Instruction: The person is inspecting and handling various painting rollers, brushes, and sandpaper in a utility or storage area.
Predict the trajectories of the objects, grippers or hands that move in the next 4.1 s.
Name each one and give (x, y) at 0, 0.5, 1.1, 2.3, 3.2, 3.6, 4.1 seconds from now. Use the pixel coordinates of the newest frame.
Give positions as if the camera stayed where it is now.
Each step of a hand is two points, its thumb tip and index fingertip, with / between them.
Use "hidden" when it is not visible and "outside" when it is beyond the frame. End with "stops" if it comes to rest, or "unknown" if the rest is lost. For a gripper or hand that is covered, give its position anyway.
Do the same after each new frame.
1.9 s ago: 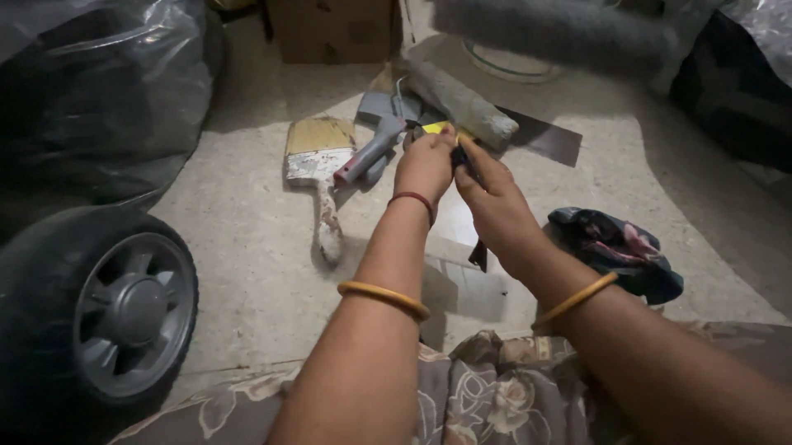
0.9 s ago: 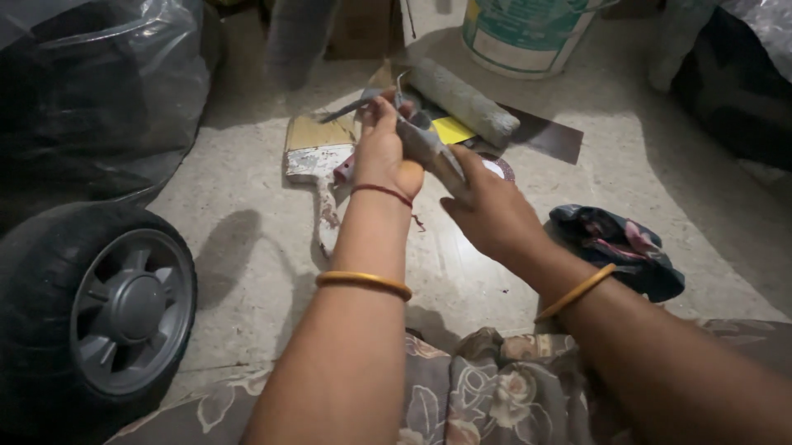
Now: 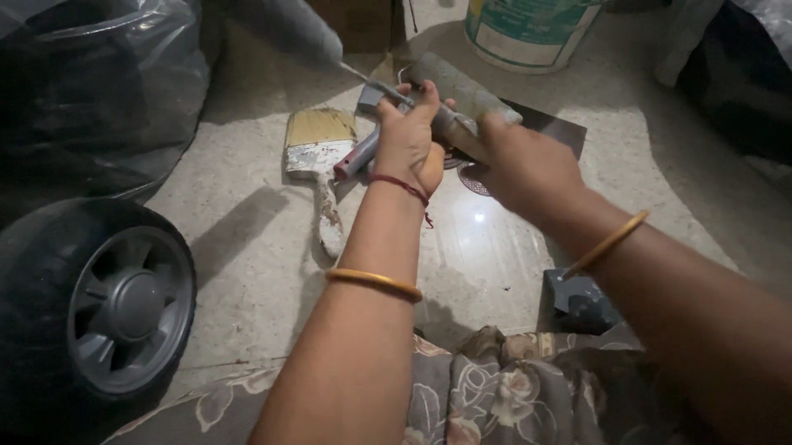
grey paint roller with wooden handle: (291, 25) (310, 15) (272, 102) (325, 116) (348, 133) stops
dark worn sandpaper piece: (507, 175) (546, 198) (480, 131) (470, 138) (473, 151) (455, 153) (454, 135)
left hand: (431, 86)/(411, 86) (434, 81)/(418, 74) (417, 87)/(414, 88) (420, 97)/(420, 72) (425, 99)/(434, 90) (426, 98)/(434, 88) (432, 92)/(437, 78)
right hand: (464, 178)/(489, 141) (457, 180)/(481, 157) (472, 158)/(493, 118) (459, 172)/(483, 129) (468, 175)/(456, 148) (456, 173)/(458, 149) (452, 152)/(460, 131)

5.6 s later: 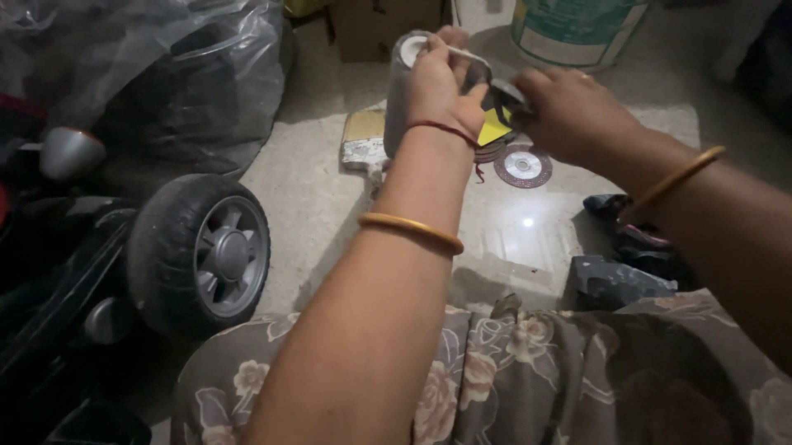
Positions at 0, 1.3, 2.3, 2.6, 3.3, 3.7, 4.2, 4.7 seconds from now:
grey paint roller with wooden handle: (401, 93) (474, 58) (514, 108) (509, 99) (524, 74) (527, 75) (531, 107) (507, 107)
dark worn sandpaper piece: (510, 101) (557, 29) outside (538, 22) (572, 51) (545, 7) (547, 6) (528, 40)
left hand: (433, 44)/(448, 34) (487, 71)/(447, 10) outside outside outside outside outside outside
right hand: (514, 119)/(516, 83) (547, 56)/(559, 23) (541, 3)/outside (536, 37)/(526, 13) (571, 60)/(559, 36) (550, 26)/outside (534, 16)/outside (520, 57)/(525, 3)

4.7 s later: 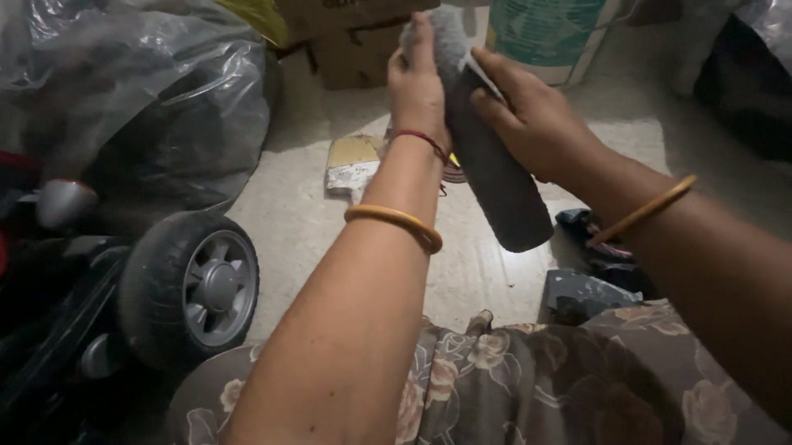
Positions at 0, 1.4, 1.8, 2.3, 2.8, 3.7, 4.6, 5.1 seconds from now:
grey paint roller with wooden handle: (478, 136) (488, 124) (476, 107) (478, 105) (490, 95) (498, 107) (497, 102) (486, 102)
dark worn sandpaper piece: (485, 79) (487, 62) (514, 92) (497, 74) (519, 53) (494, 52) (486, 45) (520, 86)
left hand: (415, 19)/(431, 28) (464, 16)/(408, 32) (413, 20)/(397, 40) (438, 12)/(398, 17) (405, 21)/(402, 27) (450, 24)/(402, 44) (448, 16)/(419, 20) (423, 23)/(389, 33)
right hand: (478, 96)/(480, 46) (474, 74)/(480, 40) (513, 104)/(514, 80) (487, 91)/(486, 55) (525, 62)/(527, 60) (485, 62)/(499, 59) (488, 53)/(493, 61) (518, 101)/(523, 99)

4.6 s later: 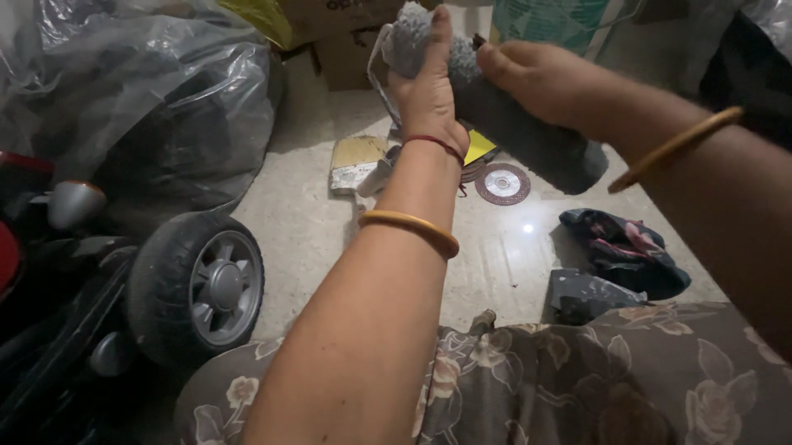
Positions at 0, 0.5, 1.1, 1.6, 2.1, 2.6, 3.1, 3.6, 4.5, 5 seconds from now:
grey paint roller with wooden handle: (495, 104) (485, 104) (461, 96) (457, 91) (450, 88) (455, 82) (447, 73) (433, 64) (462, 48) (475, 30)
dark worn sandpaper piece: (483, 47) (518, 87) (529, 105) (551, 106) (544, 112) (550, 125) (542, 115) (538, 139) (520, 240) (520, 240)
left hand: (444, 19)/(416, 22) (420, 26)/(387, 36) (444, 47)/(385, 111) (432, 54)/(401, 50) (453, 57)/(393, 74) (452, 54)/(409, 41) (461, 51)/(450, 65) (458, 55)/(445, 55) (479, 10)/(423, 14) (492, 0)/(420, 2)
right hand: (484, 55)/(490, 63) (516, 103)/(522, 100) (502, 145)/(518, 79) (543, 91)/(528, 120) (510, 149)/(521, 113) (524, 136)/(516, 144) (508, 149)/(517, 118) (507, 160)/(518, 149) (507, 143)/(517, 95) (481, 140)/(517, 46)

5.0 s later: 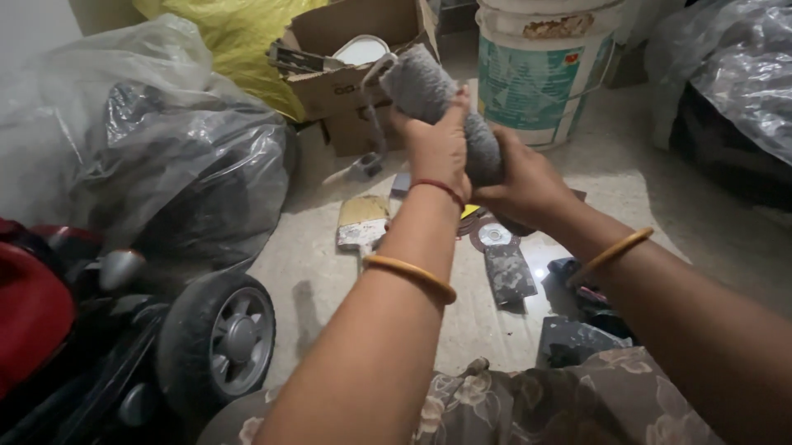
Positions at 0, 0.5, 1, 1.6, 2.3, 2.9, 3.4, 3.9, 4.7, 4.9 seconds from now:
grey paint roller with wooden handle: (452, 111) (469, 139) (484, 149) (499, 137) (508, 110) (495, 141) (497, 154) (545, 78) (600, 50) (625, 38)
left hand: (463, 91)/(407, 90) (420, 62)/(411, 87) (422, 96)/(445, 90) (435, 96)/(445, 140) (506, 118)/(469, 70) (480, 120)/(449, 106) (467, 127)/(438, 124) (528, 55)/(489, 18) (504, 60)/outside (497, 53)/(495, 39)
right hand: (463, 196)/(487, 122) (477, 199)/(493, 128) (470, 197)/(487, 122) (500, 183)/(502, 109) (493, 163)/(511, 95) (511, 184)/(520, 125) (524, 207)/(542, 165) (543, 135)/(568, 83) (572, 93)/(600, 64) (601, 85)/(632, 41)

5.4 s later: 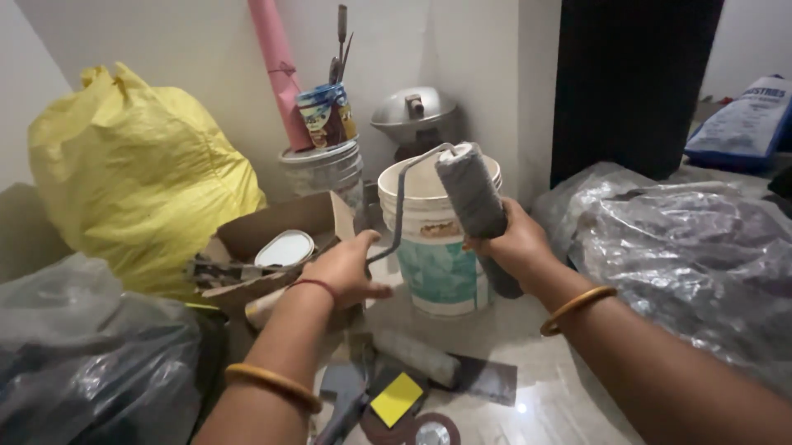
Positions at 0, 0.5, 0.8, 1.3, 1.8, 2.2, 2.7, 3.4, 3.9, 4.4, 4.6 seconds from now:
grey paint roller with wooden handle: (475, 208) (434, 168) (424, 167) (449, 134) (431, 146) (413, 164) (406, 183) hidden hidden hidden hidden
left hand: (389, 296)/(375, 237) (408, 280)/(398, 257) (412, 251)/(397, 234) (438, 195)/(427, 190) (439, 180)/(445, 185) (433, 184)/(445, 182) (440, 191)/(440, 183) (440, 202)/(437, 189) (437, 195)/(439, 189) (433, 198)/(433, 188) (435, 212)/(431, 196)
right hand: (468, 245)/(484, 207) (442, 198)/(456, 163) (443, 199)/(449, 163) (431, 179)/(429, 177) (437, 168)/(438, 175) (420, 177)/(425, 170) (445, 189)/(437, 182) (436, 194)/(438, 188) (438, 198)/(438, 191) (437, 205)/(435, 187) (436, 220)/(439, 191)

